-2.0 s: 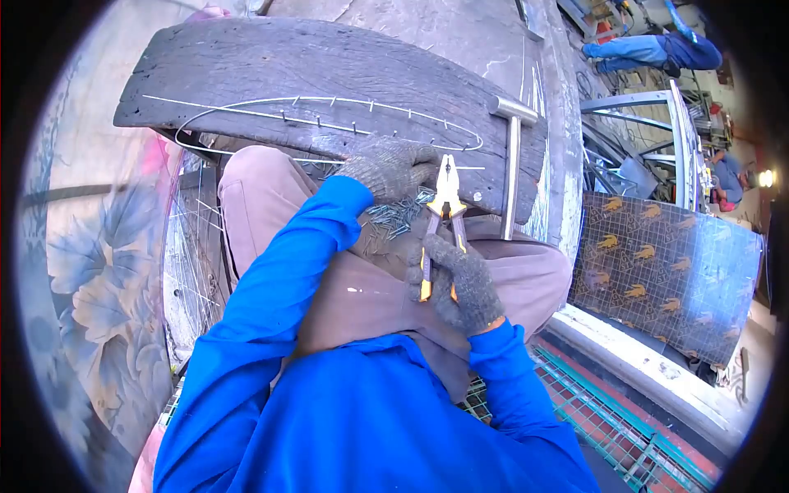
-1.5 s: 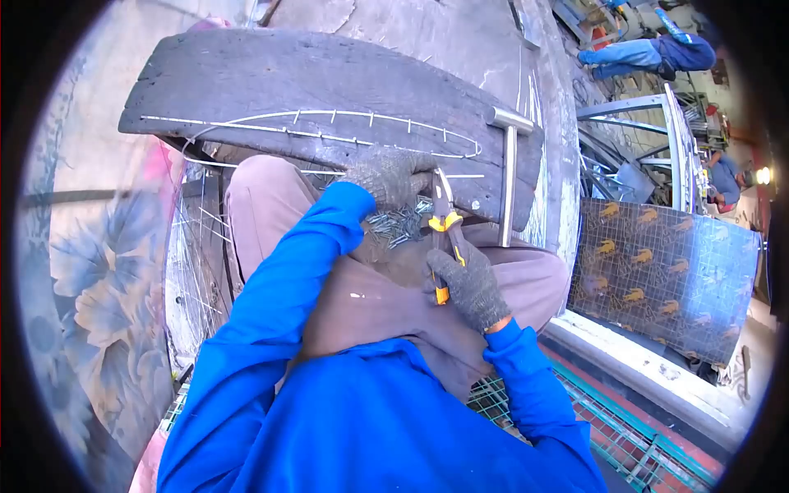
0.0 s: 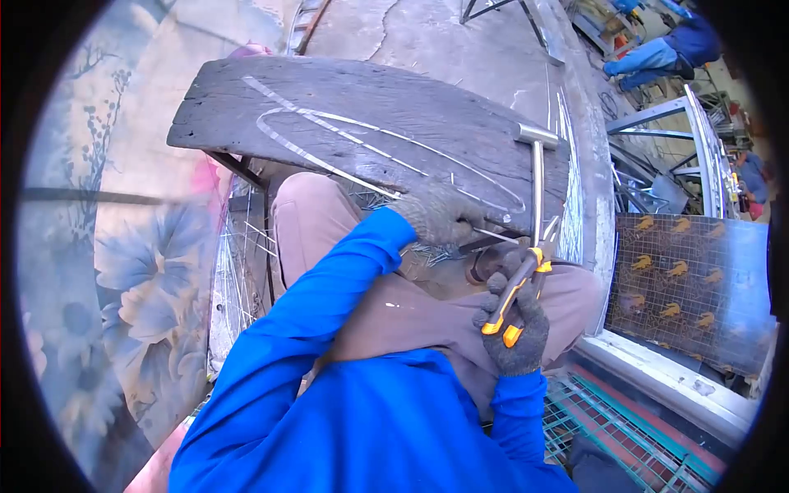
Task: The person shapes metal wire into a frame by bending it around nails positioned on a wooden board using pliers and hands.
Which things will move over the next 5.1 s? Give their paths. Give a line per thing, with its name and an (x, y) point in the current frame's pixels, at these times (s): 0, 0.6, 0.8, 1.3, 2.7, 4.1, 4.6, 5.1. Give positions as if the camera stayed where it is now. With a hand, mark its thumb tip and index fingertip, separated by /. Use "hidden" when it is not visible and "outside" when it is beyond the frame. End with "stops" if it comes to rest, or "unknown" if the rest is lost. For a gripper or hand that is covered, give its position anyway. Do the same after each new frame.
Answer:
pliers with yellow and black handles: (531, 267) (482, 265) (470, 231) (377, 221) (389, 238) (403, 226) (389, 224) (391, 224)
curved metal wire frame: (380, 153) (416, 139) (426, 143) (418, 136) (446, 152) (417, 167) stops
left hand: (464, 228)/(474, 224) (471, 212)/(479, 200) (466, 238)/(471, 223) (392, 230)/(404, 209) (408, 250)/(408, 230) (410, 236)/(420, 225) (386, 228)/(407, 220) (386, 234)/(407, 226)
right hand: (535, 292)/(516, 266) (456, 316)/(457, 297) (443, 287)/(451, 260) (474, 203)/(486, 174) (500, 210)/(502, 187) (524, 202)/(521, 162) (522, 205)/(519, 167) (522, 208)/(519, 168)

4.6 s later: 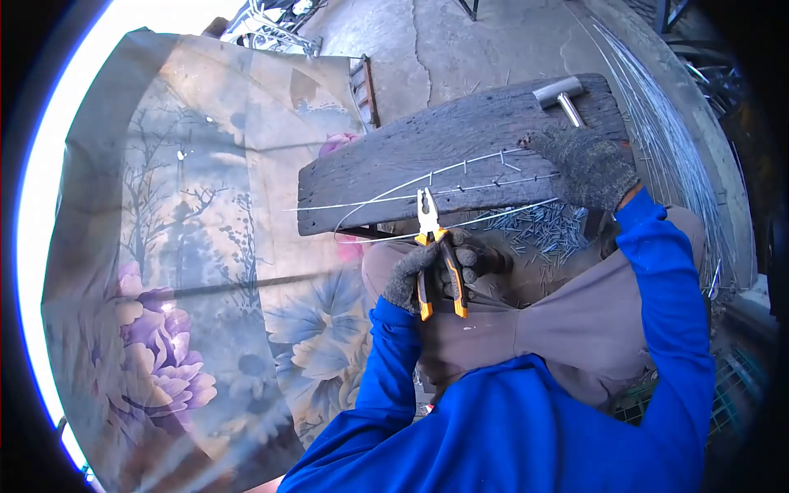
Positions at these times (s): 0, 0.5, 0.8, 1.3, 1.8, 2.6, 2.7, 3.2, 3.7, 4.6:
pliers with yellow and black handles: (434, 245) (433, 246) (434, 246) (444, 254) (461, 247) (489, 258) (487, 256) (472, 244) (469, 241) (465, 246)
curved metal wire frame: (446, 194) (447, 194) (447, 194) (447, 202) (462, 193) (454, 196) (448, 199) (446, 193) stops
left hand: (426, 250)/(456, 236) (425, 255)/(452, 241) (436, 254)/(453, 242) (451, 260)/(463, 253) (476, 256)/(465, 247) (487, 271)/(514, 249) (484, 269)/(512, 245) (466, 254)/(500, 233) (460, 253)/(497, 232) (467, 257)/(491, 241)
right hand: (560, 173)/(531, 139) (561, 176)/(534, 139) (560, 176)/(530, 140) (556, 191)/(521, 157) (553, 188)/(517, 158) (557, 180)/(525, 152) (555, 183)/(520, 153) stops

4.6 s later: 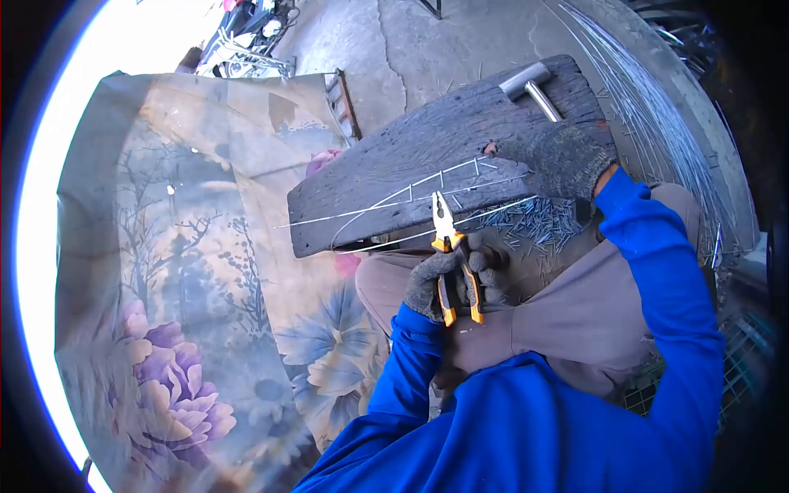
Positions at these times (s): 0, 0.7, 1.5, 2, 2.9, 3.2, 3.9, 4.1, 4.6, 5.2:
pliers with yellow and black handles: (450, 249) (455, 248) (490, 252) (478, 234) (480, 234) (481, 235) (479, 234) (480, 235) (481, 233) (487, 241)
curved metal wire frame: (425, 200) (420, 201) (433, 196) (424, 188) (431, 185) (432, 186) (430, 187) (431, 187) (423, 185) (442, 181)
left hand: (454, 260)/(476, 241) (471, 249)/(475, 246) (495, 261)/(507, 243) (475, 240)/(501, 232) (475, 240)/(500, 234) (476, 240)/(499, 235) (474, 240)/(498, 234) (479, 238)/(499, 233) (487, 236)/(500, 233) (499, 252)/(493, 242)
right hand: (533, 177)/(492, 147) (527, 180)/(485, 155) (533, 172)/(499, 152) (532, 165)/(491, 142) (529, 164)/(488, 139) (529, 163)/(487, 138) (532, 166)/(492, 141) (524, 165)/(484, 141) (521, 164)/(481, 141) (534, 166)/(495, 139)

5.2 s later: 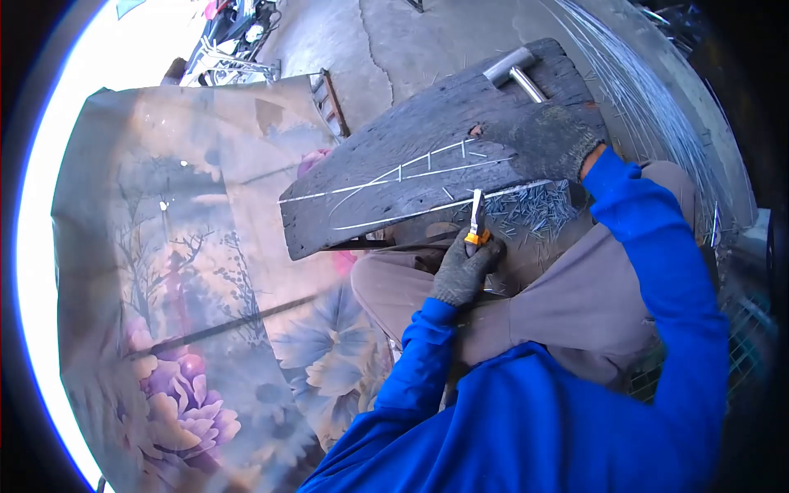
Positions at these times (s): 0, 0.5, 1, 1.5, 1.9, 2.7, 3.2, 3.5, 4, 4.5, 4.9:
pliers with yellow and black handles: (477, 237) (495, 241) (483, 235) (479, 235) (480, 237) (448, 250) (454, 251) (457, 239) (424, 251) (425, 267) (436, 269)
curved metal wire frame: (425, 179) (399, 188) (390, 191) (387, 193) (418, 205) (402, 199) (396, 201) (393, 203) (396, 193) (395, 199) (381, 207)
left hand: (491, 248)/(485, 237) (502, 253)/(516, 232) (486, 245)/(505, 232) (485, 241)/(503, 231) (486, 235)/(496, 241) (453, 253)/(469, 252) (470, 253)/(476, 254) (469, 248)/(461, 237) (433, 258)/(448, 242) (419, 279)/(456, 261) (426, 280)/(469, 265)
right hand: (521, 156)/(478, 131) (500, 156)/(459, 128) (491, 159)/(453, 128) (487, 163)/(448, 129) (492, 168)/(464, 125) (483, 183)/(480, 158) (491, 187)/(500, 170) (491, 182)/(500, 166) (472, 178)/(475, 154) (469, 173)/(455, 156) (450, 170)/(435, 159)

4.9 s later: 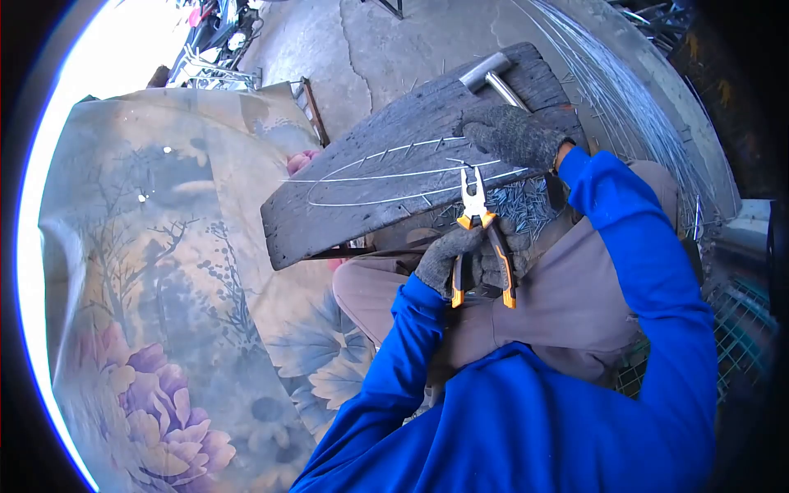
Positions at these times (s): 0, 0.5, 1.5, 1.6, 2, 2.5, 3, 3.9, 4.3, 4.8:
pliers with yellow and black handles: (478, 227) (475, 219) (484, 217) (489, 217) (496, 218) (504, 213) (518, 198) (501, 194) stops
curved metal wire frame: (409, 176) (413, 177) (415, 191) (416, 191) (403, 185) (414, 178) (436, 169) (446, 175) (430, 186) (435, 184)
left hand: (473, 235)/(506, 224) (474, 224)/(499, 217) (486, 218)/(507, 216) (490, 218)/(510, 216) (508, 219)/(516, 220) (522, 214)/(521, 221) (535, 202)/(533, 209) (506, 195)/(524, 181) (507, 198)/(516, 183) (506, 199)/(518, 194)
right hand: (479, 140)/(464, 131) (481, 145)/(470, 135) (471, 140)/(476, 135) (473, 140)/(478, 136) (502, 158)/(471, 146) (492, 147)/(474, 138) (512, 129)/(493, 123) (532, 135)/(505, 124) (532, 140)/(498, 128) (507, 132)/(530, 148)

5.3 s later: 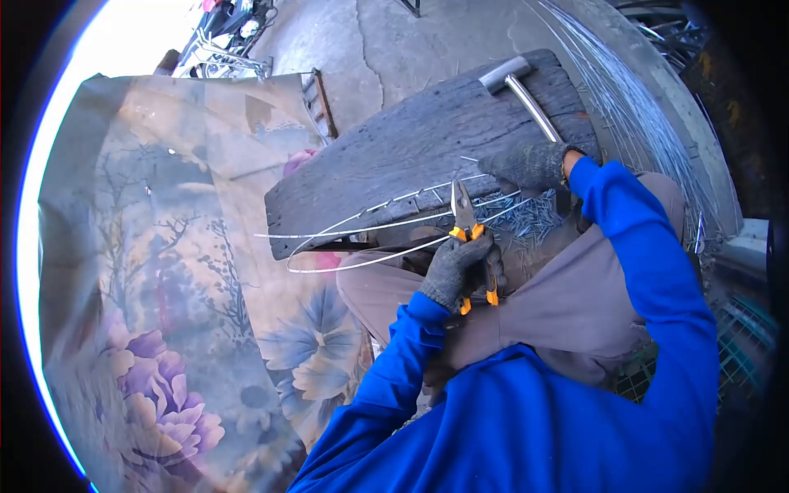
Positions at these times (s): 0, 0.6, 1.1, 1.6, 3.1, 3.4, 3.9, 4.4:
pliers with yellow and black handles: (469, 238) (449, 256) (409, 251) (411, 249) (435, 229) (439, 233) (437, 224) (453, 240)
curved metal wire frame: (407, 221) (399, 213) (388, 217) (370, 226) (396, 212) (396, 215) (382, 205) (400, 193)
left hand: (487, 241)/(490, 242) (456, 265)/(472, 245) (409, 261)/(441, 236) (410, 259)/(440, 239) (442, 229)/(456, 226) (452, 229)/(460, 235) (455, 218)/(459, 229) (469, 244)/(479, 242)
right hand: (521, 190)/(490, 175) (500, 191)/(464, 168) (486, 174)/(457, 160) (466, 169)/(476, 172) (510, 163)/(478, 150) (513, 171)/(474, 154) (501, 167)/(478, 149) (492, 156)/(470, 145)

